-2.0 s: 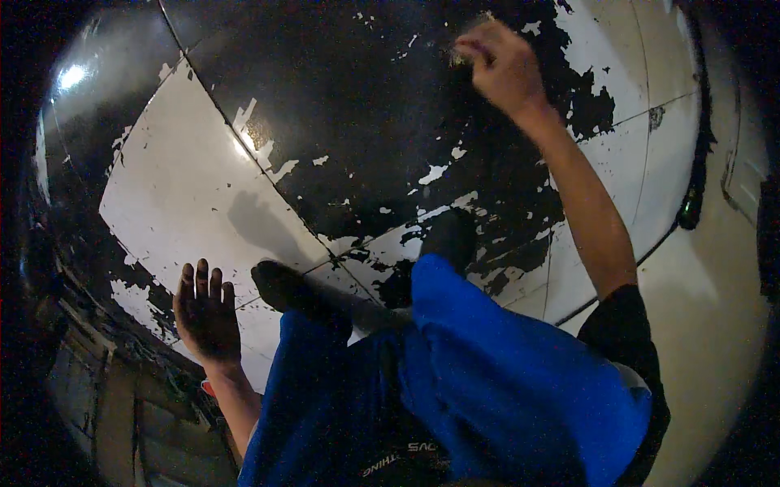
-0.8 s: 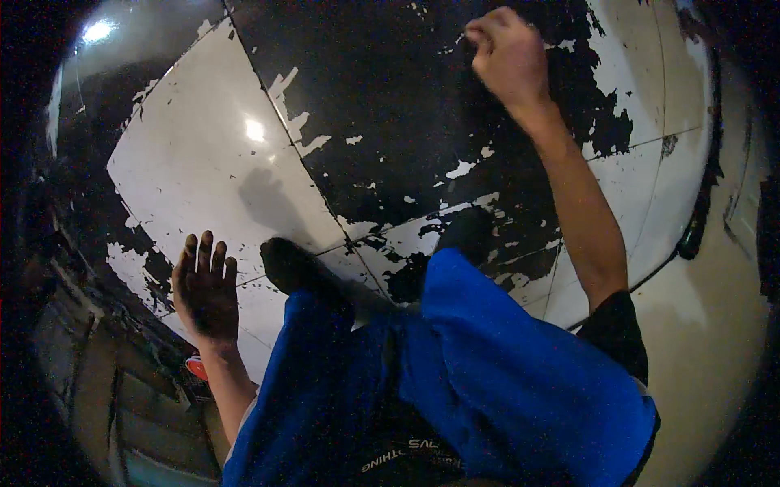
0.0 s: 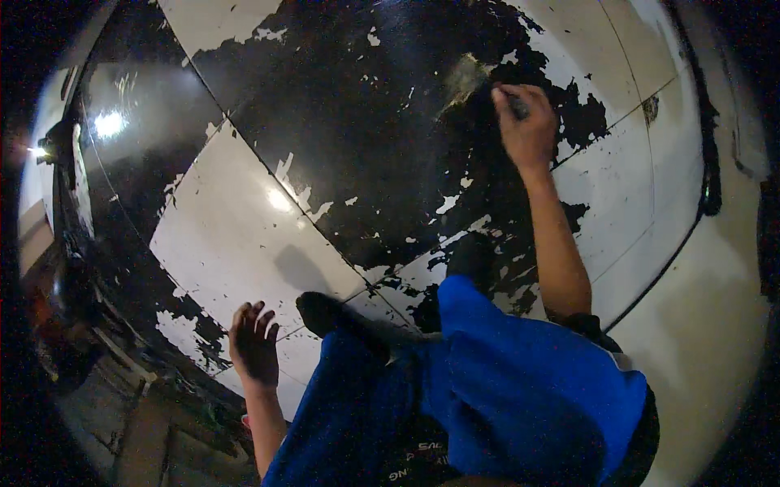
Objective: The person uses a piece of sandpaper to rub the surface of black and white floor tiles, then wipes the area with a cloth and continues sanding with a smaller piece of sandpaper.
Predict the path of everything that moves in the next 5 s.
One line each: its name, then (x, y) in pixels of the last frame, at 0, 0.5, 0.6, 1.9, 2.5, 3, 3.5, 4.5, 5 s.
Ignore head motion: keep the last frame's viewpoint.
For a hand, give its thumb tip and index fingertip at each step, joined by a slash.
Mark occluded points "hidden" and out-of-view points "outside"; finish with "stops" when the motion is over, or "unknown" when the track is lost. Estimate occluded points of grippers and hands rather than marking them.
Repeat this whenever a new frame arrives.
piece of red sandpaper with grey printed back: (516, 105) (470, 92) (496, 82) (507, 39) (477, 48) (493, 59) (490, 48) (411, 110) (394, 153)
left hand: (233, 323)/(247, 302) (217, 298)/(227, 290) (219, 286)/(232, 279) (337, 155)/(327, 151) (208, 224)/(200, 217) (218, 225)/(206, 219) (218, 220)/(206, 216) (219, 223)/(206, 220) (223, 220)/(214, 214)
right hand: (496, 94)/(504, 89) (452, 90)/(452, 79) (480, 77)/(485, 67) (518, 50)/(515, 29) (495, 63)/(480, 32) (506, 75)/(497, 45) (506, 69)/(495, 40) (426, 121)/(421, 92) (383, 172)/(388, 133)

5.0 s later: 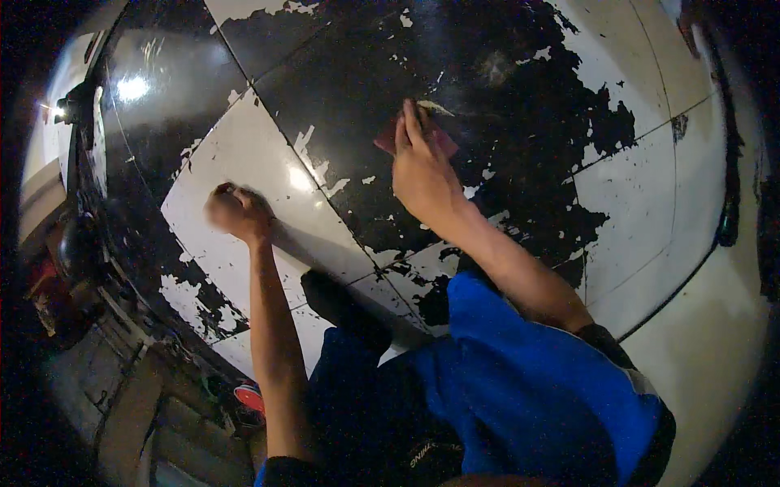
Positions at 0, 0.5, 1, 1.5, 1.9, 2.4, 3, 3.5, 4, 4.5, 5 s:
piece of red sandpaper with grey printed back: (414, 138) (516, 97) (420, 38) (464, 125) (450, 126) (445, 129) (392, 139) (474, 161) (404, 88) (469, 132) (383, 147)
right hand: (402, 156)/(410, 117) (518, 115)/(520, 92) (432, 42)/(406, 28) (492, 121)/(452, 114) (471, 141)/(431, 123) (471, 131)/(441, 103) (403, 157)/(399, 119) (477, 155)/(468, 136) (412, 91)/(387, 75) (482, 146)/(460, 139) (404, 150)/(375, 144)

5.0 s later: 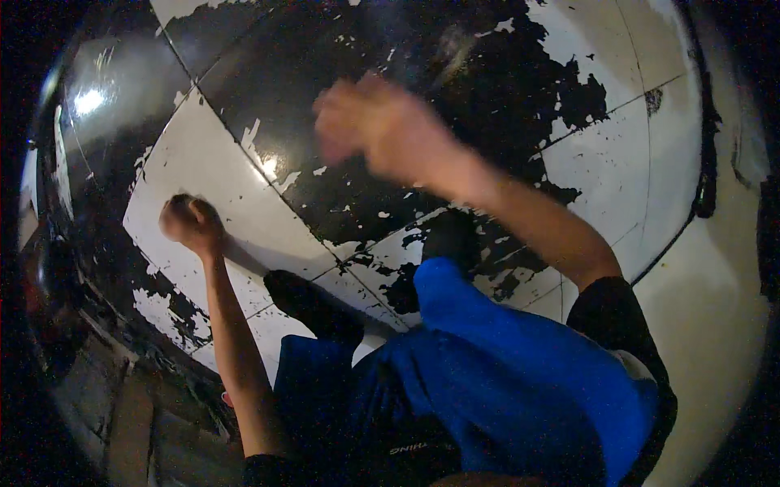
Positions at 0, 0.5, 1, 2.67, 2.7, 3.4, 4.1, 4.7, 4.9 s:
piece of red sandpaper with grey printed back: (338, 131) (570, 19) (318, 165) (472, 47) (530, 44) (461, 65) (339, 157) (357, 167) (359, 138)
left hand: (193, 199)/(178, 195) (192, 199)/(180, 195) (190, 200)/(177, 197) (169, 279)/(158, 262) (164, 294)/(151, 279) (196, 338)/(182, 329) (231, 277)/(226, 244) (329, 201)/(328, 173) (345, 202)/(346, 169)
right hand: (361, 133)/(329, 129) (579, 22)/(567, 3) (334, 177)/(306, 154) (469, 76)/(456, 57) (527, 60)/(516, 40) (475, 86)/(449, 75) (350, 172)/(327, 156) (372, 168)/(338, 145) (379, 150)/(347, 107)

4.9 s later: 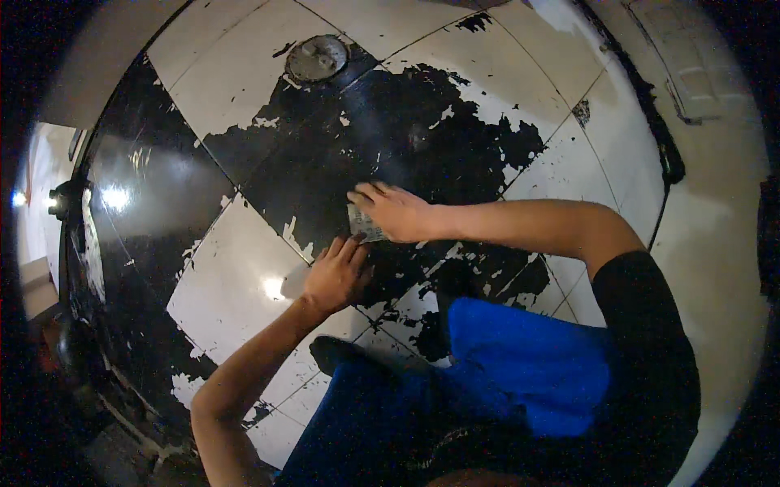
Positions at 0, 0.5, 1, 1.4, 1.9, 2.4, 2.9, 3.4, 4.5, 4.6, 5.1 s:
piece of red sandpaper with grey printed back: (367, 219) (389, 214) (373, 240) (369, 234) (378, 248) (357, 247) (357, 247) (355, 244) stops
left hand: (366, 269)/(361, 246) (366, 289)/(369, 258) (364, 292)/(359, 257) (369, 292)/(357, 254) (364, 290)/(366, 254) (351, 288)/(343, 252) (362, 271)/(347, 236) (362, 282)/(365, 257) (332, 271)/(334, 251) (335, 266)/(334, 248) (332, 257)/(331, 223)
right hand: (382, 227)/(353, 200) (409, 250)/(391, 210) (394, 283)/(368, 243) (397, 282)/(365, 248) (405, 251)/(377, 226) (396, 228)/(377, 199) (386, 164)/(358, 214) (406, 253)/(378, 238) (404, 270)/(372, 258) (402, 270)/(372, 260) (388, 266)/(372, 257)

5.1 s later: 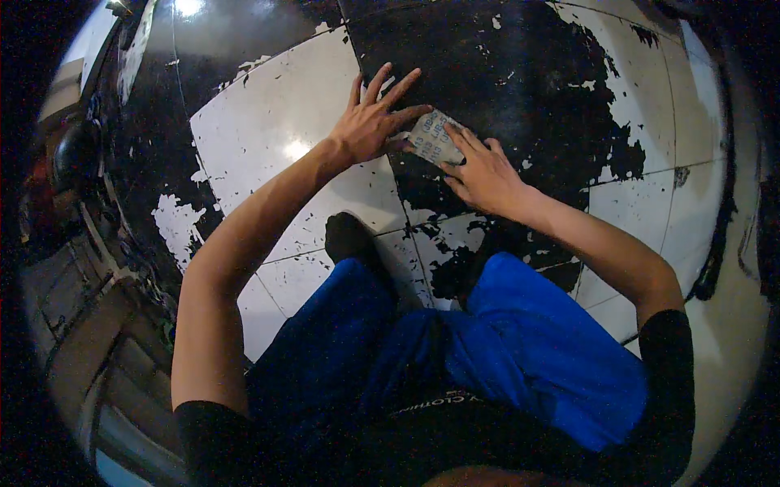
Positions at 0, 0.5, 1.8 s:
right hand: (457, 182)/(446, 165) (459, 169)/(453, 149) unknown

